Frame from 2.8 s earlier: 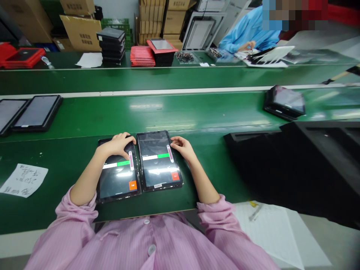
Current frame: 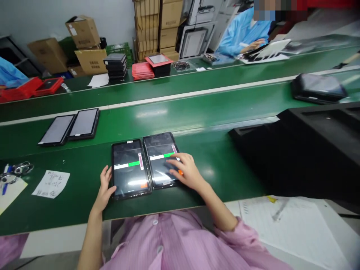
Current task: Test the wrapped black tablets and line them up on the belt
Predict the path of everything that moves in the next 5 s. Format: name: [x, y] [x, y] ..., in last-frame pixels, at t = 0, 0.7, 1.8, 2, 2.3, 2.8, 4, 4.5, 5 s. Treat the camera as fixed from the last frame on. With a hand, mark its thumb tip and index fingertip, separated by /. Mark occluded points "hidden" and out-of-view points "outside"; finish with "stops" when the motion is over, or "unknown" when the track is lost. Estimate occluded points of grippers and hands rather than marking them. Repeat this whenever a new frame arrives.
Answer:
wrapped black tablet: [129, 168] [129, 171] [122, 165] [121, 163] [120, 164] [113, 174] [135, 194] [169, 136] [172, 115]
wrapped black tablet: [164, 160] [165, 164] [165, 158] [164, 157] [163, 158] [162, 161] [133, 166] [166, 119] [185, 108]
wrapped black tablet: [57, 129] [57, 129] [57, 129] [57, 129] [57, 129] [57, 129] [57, 129] [57, 129] [86, 123]
left hand: [115, 180]/[107, 164] [118, 185]/[108, 167] [144, 148]/[142, 139] [145, 150]/[144, 147] [146, 150]/[143, 149] [145, 147]/[143, 145] [113, 164]/[113, 153] [141, 131]/[140, 126] unknown
right hand: [170, 167]/[167, 161] [164, 191]/[159, 183] [174, 140]/[174, 137] [174, 140]/[174, 138] [173, 140]/[174, 138] [176, 146]/[176, 147] [166, 182]/[168, 187] [172, 137]/[173, 138] [146, 133]/[141, 135]

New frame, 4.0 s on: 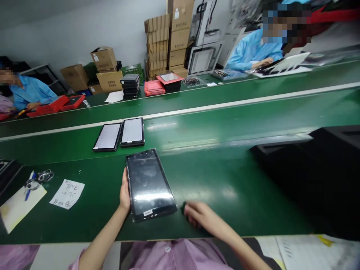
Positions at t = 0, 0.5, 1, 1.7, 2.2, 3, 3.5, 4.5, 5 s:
wrapped black tablet: [152, 215] [184, 156] [241, 129] stops
wrapped black tablet: [150, 184] [181, 137] [238, 113] stops
wrapped black tablet: [107, 137] [107, 137] [115, 135] [125, 133] [136, 170] [139, 180] stops
wrapped black tablet: [133, 131] [133, 131] [133, 131] [151, 130] [176, 164] [176, 168] [178, 167] [175, 170] [174, 171]
left hand: [125, 178]/[125, 167] [153, 146]/[152, 140] unknown
right hand: [181, 204]/[183, 209] [186, 153]/[186, 154] [158, 147]/[153, 149] [162, 141]/[162, 144] [201, 199]/[193, 204] [187, 204]/[183, 196] [176, 222]/[171, 220] unknown

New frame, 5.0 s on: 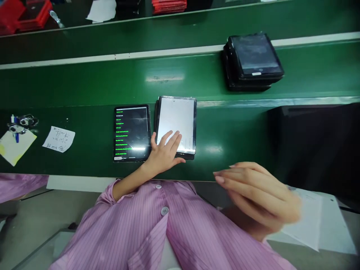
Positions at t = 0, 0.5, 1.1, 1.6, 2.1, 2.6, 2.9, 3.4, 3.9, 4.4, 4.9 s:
wrapped black tablet: [132, 133] [132, 133] [132, 133] [132, 133] [132, 133] [134, 135] [134, 136] [134, 135] [134, 135] [136, 135] [139, 136]
left hand: [186, 158]/[181, 138] [119, 148]/[115, 138] [123, 148]/[118, 137] [121, 145]/[117, 135] [125, 143]/[122, 132] [140, 106]/[143, 105] [144, 103]/[147, 106] [145, 111]/[148, 105] [144, 105]/[147, 105] [143, 106]/[146, 102] [153, 98]/[149, 106]
right hand: [226, 182]/[216, 180] [182, 150]/[179, 138] [177, 140]/[176, 129] [186, 142]/[186, 133] [168, 139]/[166, 128] [182, 105]/[179, 100] [184, 112]/[177, 114] [202, 98]/[189, 96] unknown

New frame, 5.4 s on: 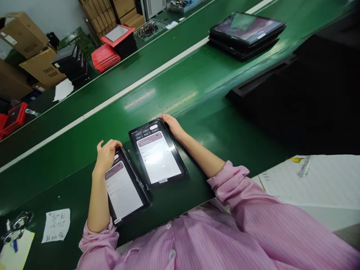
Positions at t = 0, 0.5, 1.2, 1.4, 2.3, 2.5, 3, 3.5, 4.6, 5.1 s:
left hand: [112, 146]/[122, 148] [119, 145]/[123, 146] [119, 159]/[117, 141] [122, 162]/[122, 142] [128, 177]/[128, 148] [128, 176]/[127, 148] [126, 169]/[130, 155] [126, 170]/[131, 160] [126, 170]/[130, 157] [123, 171]/[130, 158]
right hand: [161, 114]/[159, 121] [163, 113]/[157, 118] [155, 138]/[156, 116] [158, 141]/[157, 115] [161, 147]/[163, 123] [162, 143]/[165, 123] [163, 142]/[164, 129] [165, 140]/[166, 135] [166, 137]/[165, 132] [167, 138]/[164, 132]

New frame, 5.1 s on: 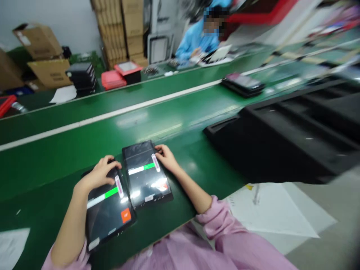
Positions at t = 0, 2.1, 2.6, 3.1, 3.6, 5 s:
wrapped black tablet: [107, 206] [109, 194] [107, 195] [105, 196] [106, 199] [107, 204]
left hand: [110, 182]/[119, 170] [112, 181]/[120, 167] [111, 183]/[117, 167] [93, 231]/[91, 191] [116, 183]/[117, 162] [125, 162]/[122, 153]

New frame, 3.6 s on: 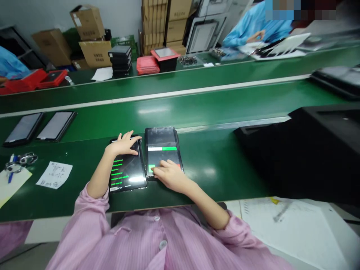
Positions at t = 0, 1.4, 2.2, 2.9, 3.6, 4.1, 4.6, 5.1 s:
wrapped black tablet: [127, 164] [129, 165] [129, 165] [130, 190] [169, 148] [165, 120] stops
wrapped black tablet: [163, 151] [166, 154] [173, 157] [125, 163] [160, 128] [159, 102] stops
wrapped black tablet: [56, 125] [56, 125] [56, 125] [56, 125] [56, 125] [77, 119] [88, 112] [102, 111]
left hand: [137, 154]/[140, 138] [150, 137]/[146, 131] [154, 145]/[152, 140] [98, 158]/[106, 152] [133, 130]/[139, 124] [82, 131]/[84, 127] [87, 130]/[93, 125] [112, 123]/[114, 122]
right hand: [155, 174]/[155, 175] [176, 136]/[175, 134] [194, 148]/[187, 141] [152, 165]/[155, 155] [170, 149]/[171, 147] [157, 130]/[155, 126] stops

